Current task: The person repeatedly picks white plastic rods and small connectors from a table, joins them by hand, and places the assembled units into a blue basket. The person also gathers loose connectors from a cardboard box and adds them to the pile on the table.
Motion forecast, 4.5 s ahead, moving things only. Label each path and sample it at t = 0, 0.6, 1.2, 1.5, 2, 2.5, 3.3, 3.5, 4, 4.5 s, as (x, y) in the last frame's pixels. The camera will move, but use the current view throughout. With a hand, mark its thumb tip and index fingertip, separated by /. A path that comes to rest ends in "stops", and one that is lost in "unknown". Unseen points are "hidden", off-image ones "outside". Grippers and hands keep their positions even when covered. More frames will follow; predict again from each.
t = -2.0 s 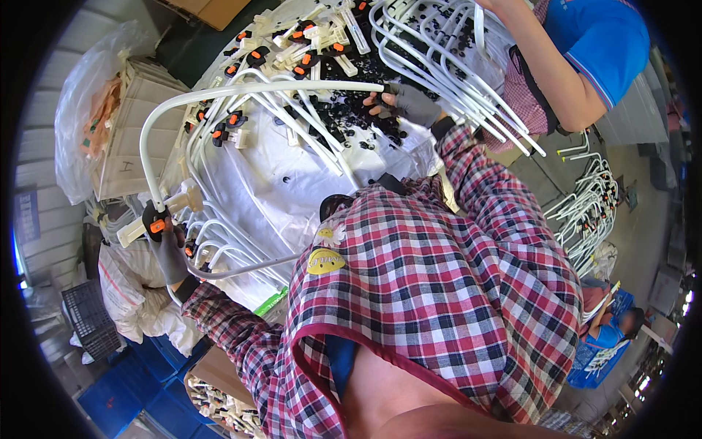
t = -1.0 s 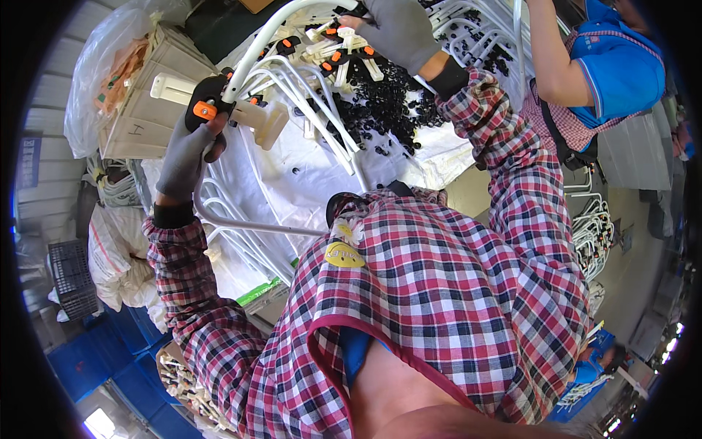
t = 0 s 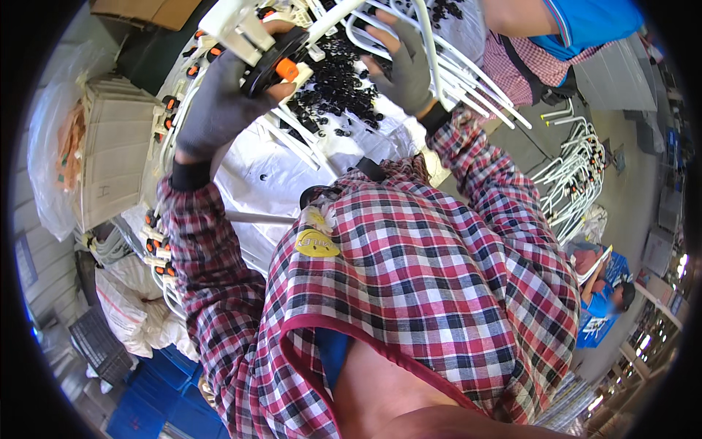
white U-shaped tube with clamp: (276, 64) (203, 85) (211, 80) (214, 81) (220, 76) (254, 43) (178, 343) (192, 322) (211, 283) (215, 275)
left hand: (294, 88)/(291, 30) (214, 122)/(216, 65) (203, 110)/(216, 69) (200, 106)/(219, 76) (217, 104)/(220, 73) (268, 205)/(261, 182) (383, 288)/(380, 304) (410, 279)/(407, 289) (402, 314)/(403, 314) (302, 351)/(294, 352)
right hand: (363, 54)/(369, 31) (368, 101)/(370, 96) (244, 69)/(228, 55) (240, 79)/(223, 66) (234, 70)/(246, 49) (406, 80)/(413, 79) (300, 201)/(313, 198) (308, 249)/(314, 252) (316, 248)/(314, 244) (261, 294)/(258, 285)

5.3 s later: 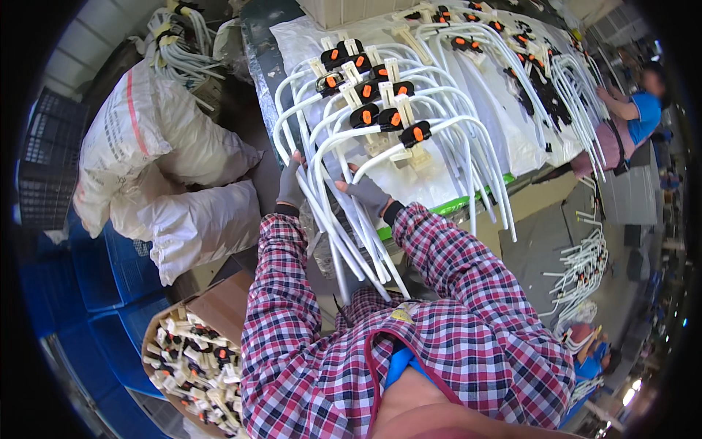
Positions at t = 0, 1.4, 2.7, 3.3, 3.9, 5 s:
bundle of white U-shaped tubes with clamps: (371, 104) (440, 49) (442, 132) (482, 88) (479, 127) (479, 127)
left hand: (294, 153)/(302, 153) (467, 69)/(437, 19) (491, 118)/(475, 90) (478, 59)/(466, 35) (314, 191)/(315, 181) (428, 237)/(429, 235)
right hand: (337, 185)/(344, 167) (418, 180)/(411, 113) (447, 142)/(442, 135) (442, 79)/(450, 76) (431, 270)/(430, 273) (336, 302)/(333, 300)

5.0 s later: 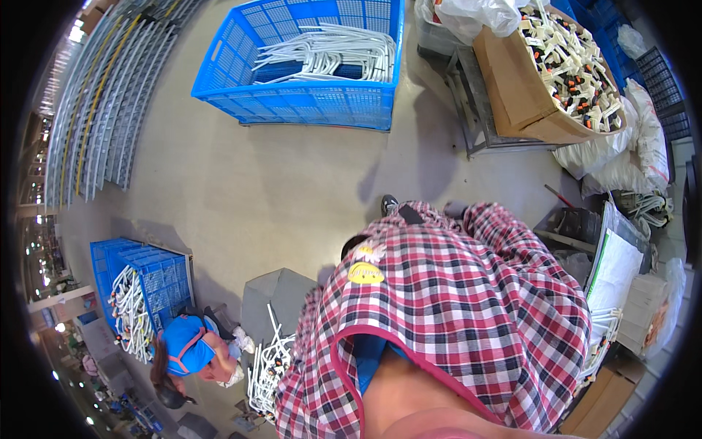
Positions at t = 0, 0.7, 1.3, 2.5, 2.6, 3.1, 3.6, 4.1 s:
bundle of bare white U-shaped tubes: (335, 53) (335, 53) (347, 92) (344, 112) (338, 107) (342, 105) (339, 84) (318, 48)
left hand: (337, 268)/(335, 269) (314, 132)/(318, 128) (362, 117)/(374, 129) (365, 144)/(365, 148) (360, 137)/(361, 141) (358, 122)/(365, 129) (353, 116)/(362, 123) (316, 72)/(324, 77)
right hand: (443, 210)/(445, 211) (401, 110)/(422, 108) (381, 120)/(397, 112) (376, 120)/(391, 113) (375, 117)/(390, 109) (376, 120)/(390, 112) (377, 119)/(391, 111) (380, 118)/(397, 105)

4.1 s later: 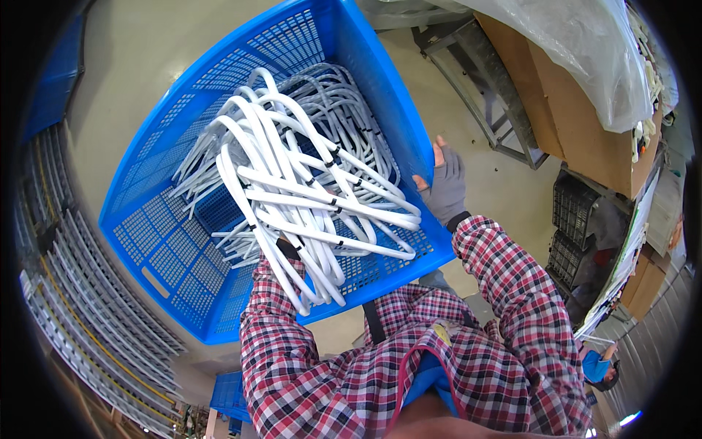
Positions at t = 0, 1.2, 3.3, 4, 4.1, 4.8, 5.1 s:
bundle of bare white U-shaped tubes: (291, 192) (428, 202) (641, 232) (637, 224) (635, 219) (634, 207) (647, 202)
left hand: (277, 156)/(297, 156) (449, 274)/(218, 353) (638, 235)/(634, 239) (626, 229)/(625, 227) (626, 233)/(626, 230) (624, 230)/(625, 226) (620, 206)/(620, 200)
right hand: (418, 174)/(433, 146) (535, 230)/(489, 178) (635, 280)/(631, 273) (620, 258)/(619, 264) (621, 255)/(620, 259) (618, 254)/(619, 259) (628, 227)/(630, 228)

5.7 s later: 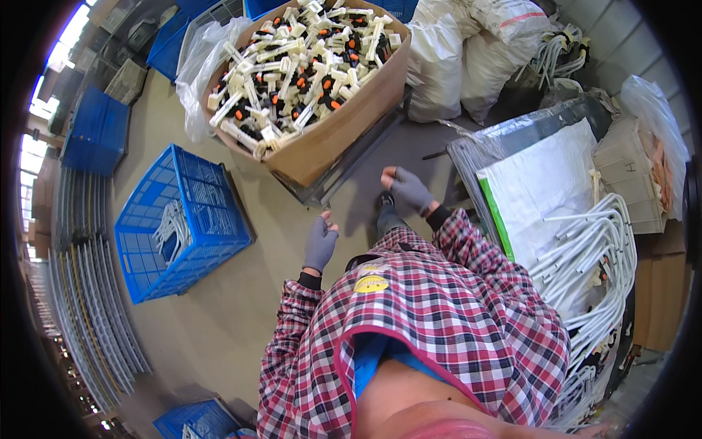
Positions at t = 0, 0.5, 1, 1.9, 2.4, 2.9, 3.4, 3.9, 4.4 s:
handful of cream, black and orange clamps: hidden (338, 88) (360, 105) (369, 108) (358, 108) (363, 119) (363, 124) (341, 127) (352, 147)
left hand: (336, 226)/(330, 214) (299, 126)/(281, 118) (332, 130)/(308, 124) (351, 126)/(349, 127) (346, 120)/(349, 123) (347, 124)/(348, 131) (341, 128)/(343, 139) (330, 141)/(339, 143) (344, 147)/(356, 146)
right hand: (385, 179)/(387, 171) (375, 48)/(400, 48) (396, 62)/(408, 69) (382, 91)/(388, 80) (371, 94)/(384, 80) (387, 100)/(382, 100) (381, 106)/(373, 98) (354, 101)/(343, 91) (361, 122)/(371, 106)

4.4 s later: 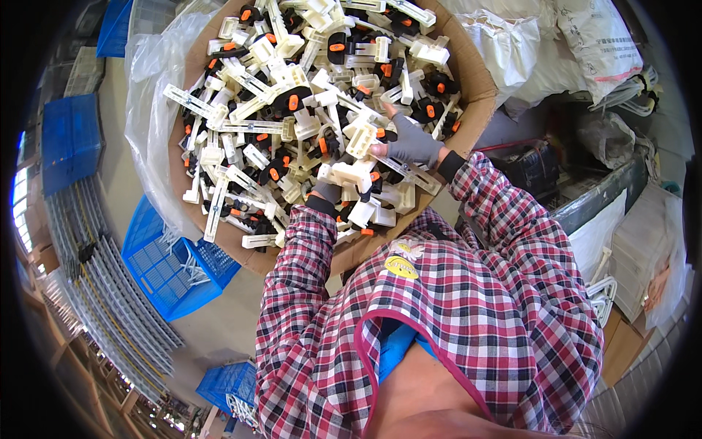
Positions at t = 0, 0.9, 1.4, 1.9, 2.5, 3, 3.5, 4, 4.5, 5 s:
handful of cream, black and orange clamps: (356, 159) (299, 121) (273, 94) (559, 178) (664, 295) (649, 274) (649, 274) hidden hidden hidden
handful of cream, black and orange clamps: hidden hidden hidden hidden hidden hidden hidden hidden (127, 155) (202, 122)
left hand: (346, 156)/(360, 149) (260, 117)/(280, 109) (260, 151)/(261, 129) (556, 168)/(571, 169) unknown
right hand: (372, 155)/(381, 106) (325, 115)/(298, 85) (320, 161)/(312, 63) (558, 306)/(602, 215) (648, 338)/(650, 323) (391, 240)/(405, 221) (389, 242)/(391, 232) (593, 253)/(598, 238) (272, 165)/(270, 159) (210, 86)/(201, 58)

